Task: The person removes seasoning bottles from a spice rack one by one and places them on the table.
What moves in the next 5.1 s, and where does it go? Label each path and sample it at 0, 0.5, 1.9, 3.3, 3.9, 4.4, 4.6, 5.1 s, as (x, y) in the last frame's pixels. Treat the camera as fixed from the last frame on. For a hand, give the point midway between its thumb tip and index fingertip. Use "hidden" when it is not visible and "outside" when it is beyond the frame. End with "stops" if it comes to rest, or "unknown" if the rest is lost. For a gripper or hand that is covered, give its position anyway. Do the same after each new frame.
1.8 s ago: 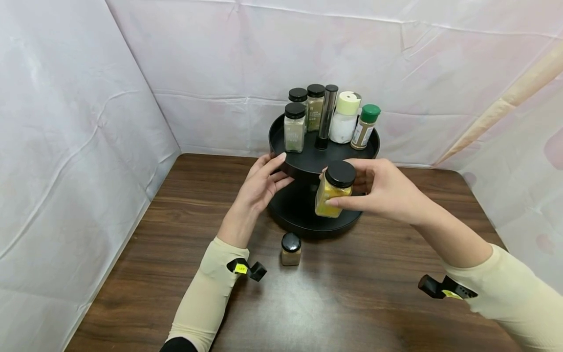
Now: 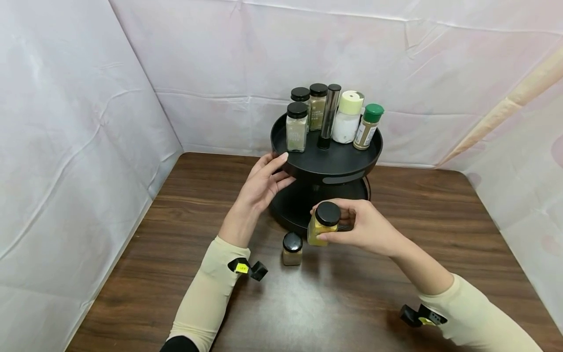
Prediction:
yellow spice jar with black lid: (323, 224) (322, 227) (318, 234) (316, 250) (314, 250) (314, 251) (314, 251) (320, 252)
right hand: (317, 227) (316, 230) (312, 236) (309, 252) (307, 253) (306, 254) (307, 254) (313, 254)

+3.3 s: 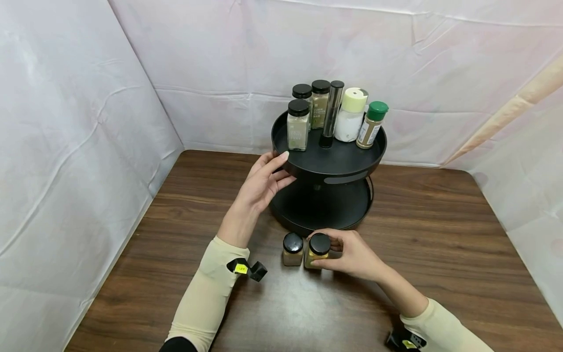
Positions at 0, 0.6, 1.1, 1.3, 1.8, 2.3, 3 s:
left hand: (282, 153) (282, 152) (283, 152) (283, 152) (280, 151) (284, 157) (299, 161)

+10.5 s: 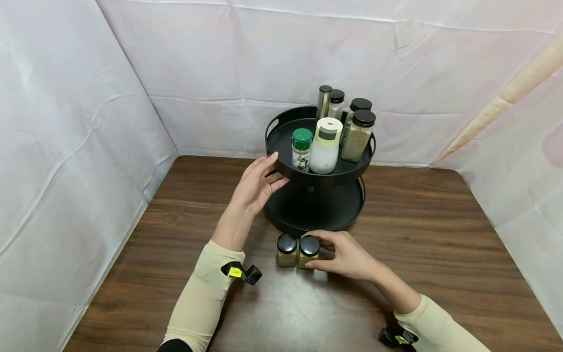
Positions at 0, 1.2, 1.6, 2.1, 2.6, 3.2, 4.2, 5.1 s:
right hand: (303, 253) (325, 231) (326, 227) (329, 224) (336, 219) (342, 217) (367, 197) (369, 169)

